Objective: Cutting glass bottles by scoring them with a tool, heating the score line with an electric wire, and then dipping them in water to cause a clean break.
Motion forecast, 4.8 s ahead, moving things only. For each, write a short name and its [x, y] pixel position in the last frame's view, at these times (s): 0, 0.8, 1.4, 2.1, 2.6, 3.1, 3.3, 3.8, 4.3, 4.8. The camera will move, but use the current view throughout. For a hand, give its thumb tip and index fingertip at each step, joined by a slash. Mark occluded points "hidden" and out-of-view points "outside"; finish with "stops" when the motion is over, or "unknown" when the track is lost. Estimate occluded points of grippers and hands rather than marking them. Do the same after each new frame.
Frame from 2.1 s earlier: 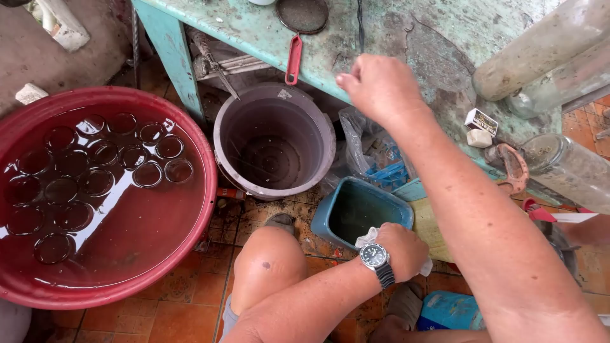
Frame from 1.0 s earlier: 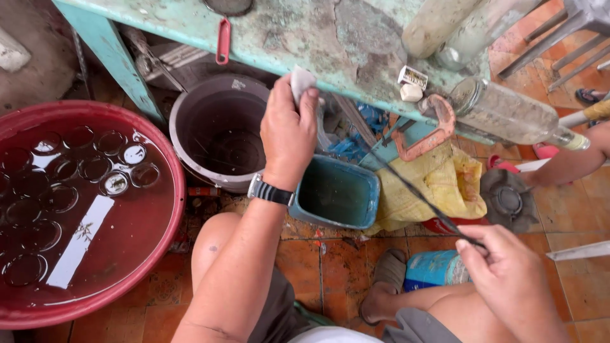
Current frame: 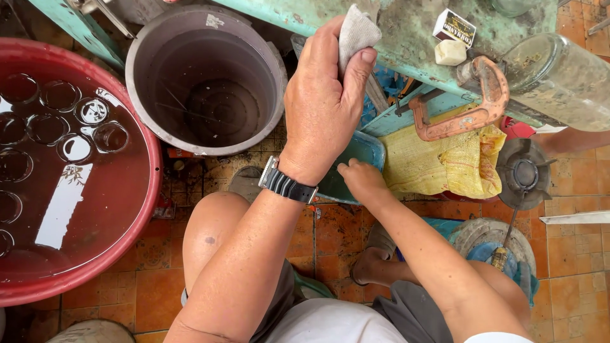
grey-white cloth rag: [357, 33] [364, 36] [364, 36] [370, 40] [367, 40] [371, 42] [370, 43] [370, 42] [374, 43] [375, 44]
left hand: [365, 53]/[351, 23] [371, 58]/[357, 22] [373, 56]/[358, 23] [378, 58]/[363, 26] [376, 59]/[360, 27] [379, 61]/[363, 28] [377, 61]/[360, 25] [376, 63]/[361, 27] stops
right hand: [359, 180]/[351, 178] [365, 182]/[360, 182] [380, 181]/[372, 182] [359, 186]/[357, 192] [369, 188]/[360, 190] [375, 181]/[364, 180] [375, 178]/[366, 177] [387, 185]/[374, 184] [372, 175]/[365, 177] [365, 182]/[353, 184]

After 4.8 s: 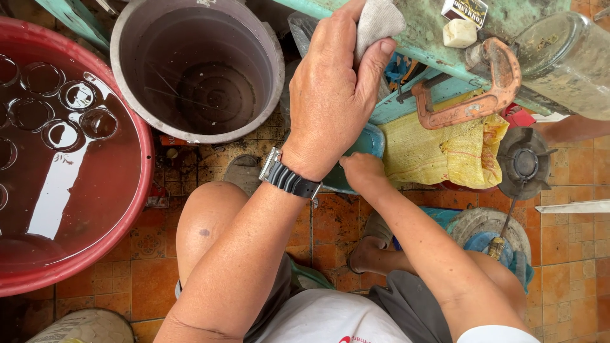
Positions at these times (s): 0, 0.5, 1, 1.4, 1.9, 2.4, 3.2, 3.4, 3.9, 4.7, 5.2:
grey-white cloth rag: [378, 23] [376, 22] [379, 26] [379, 25] [382, 27] [383, 28] stops
left hand: [384, 45]/[367, 5] [383, 45]/[365, 7] [386, 48]/[368, 6] [386, 48]/[368, 7] [387, 49]/[369, 8] [388, 50]/[369, 14] stops
right hand: [363, 171]/[351, 173] [380, 173]/[369, 167] [373, 170]/[364, 166] [379, 175]/[369, 172] [362, 158]/[354, 161] [374, 167]/[363, 164] [372, 166]/[362, 162] [369, 170]/[360, 172] [354, 159]/[360, 170] [344, 169]/[343, 174] [346, 175]/[345, 176]

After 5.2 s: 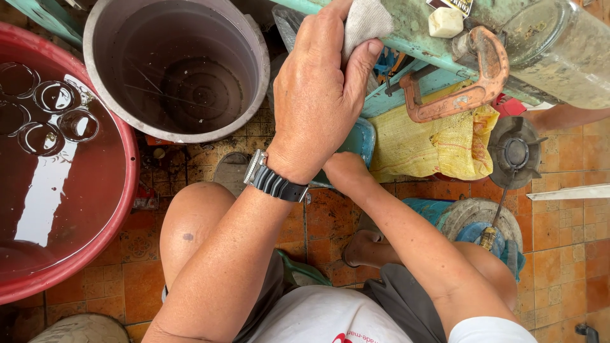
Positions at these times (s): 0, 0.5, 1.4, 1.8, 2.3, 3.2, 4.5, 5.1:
black twisted metal rod with hooked end: hidden hidden hidden hidden hidden [327, 168] [333, 165] [339, 161]
right hand: [337, 170]/[336, 171] [339, 167]/[339, 176] [346, 169]/[341, 177] [338, 161]/[340, 170] [343, 162]/[337, 169] [323, 162]/[325, 162] [338, 172]/[335, 171] [354, 177]/[349, 168]

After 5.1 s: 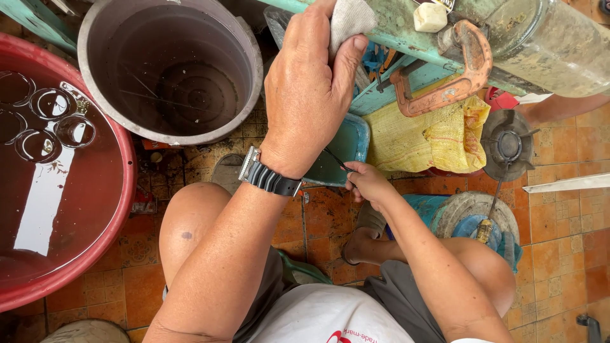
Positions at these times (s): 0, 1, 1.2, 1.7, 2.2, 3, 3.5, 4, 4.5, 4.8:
right hand: [350, 174]/[345, 165] [349, 183]/[336, 166] [347, 179]/[336, 161] [347, 172]/[335, 155] [349, 177]/[342, 176] [322, 158]/[317, 163] [346, 166]/[336, 168] [334, 168]/[327, 170] [342, 161]/[335, 164] [360, 163]/[346, 163]

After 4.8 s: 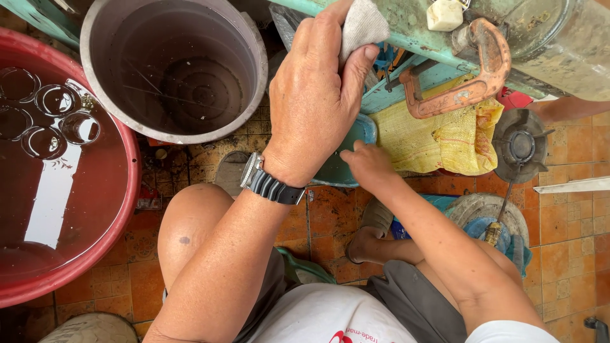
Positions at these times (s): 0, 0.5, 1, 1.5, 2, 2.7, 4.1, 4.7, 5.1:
grey-white cloth rag: [362, 27] [368, 28] [368, 28] [370, 29] [374, 31] [375, 32] [371, 29] [347, 20] [331, 21]
black twisted metal rod with hooked end: hidden hidden hidden hidden hidden hidden [337, 167] [342, 178] [347, 186]
left hand: [369, 49]/[352, 8] [374, 51]/[357, 12] [375, 49]/[358, 11] [376, 51]/[360, 10] [378, 54]/[364, 13] [380, 55]/[365, 15] [376, 51]/[358, 13] [355, 33]/[331, 17] [341, 34]/[315, 31]
right hand: [366, 163]/[352, 163] [353, 160]/[338, 158] [355, 166]/[341, 164] [371, 162]/[364, 165] [361, 157]/[341, 147] [351, 165]/[348, 172] [346, 163]/[340, 168] [381, 187]/[369, 186] [377, 204]/[368, 201]

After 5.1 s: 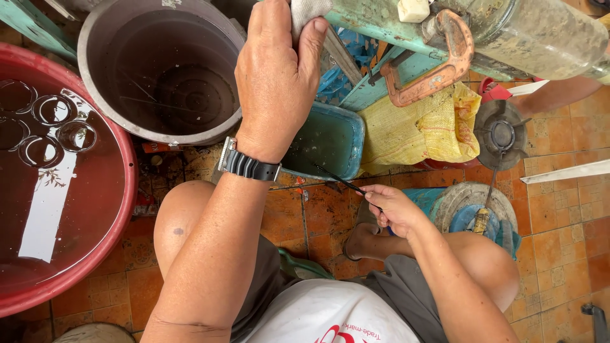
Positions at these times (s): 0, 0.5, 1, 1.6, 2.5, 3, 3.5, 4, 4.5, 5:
grey-white cloth rag: [309, 10] [284, 1] outside outside outside outside outside outside outside outside
black twisted metal rod with hooked end: [338, 179] [333, 178] [320, 132] [315, 107] [313, 85] [299, 138] [329, 17] outside outside outside
left hand: [318, 22]/[295, 21] [294, 21]/outside [272, 10]/outside [284, 13]/outside [291, 13]/outside [260, 5]/outside outside outside [220, 10]/outside outside
right hand: [368, 194]/[360, 192] [369, 201]/[360, 197] [345, 155]/[333, 148] [319, 115]/[310, 108] [311, 112]/[306, 121] [327, 191]/[333, 207] [374, 145]/[370, 139] outside [361, 192]/[354, 190] [378, 200]/[380, 195]

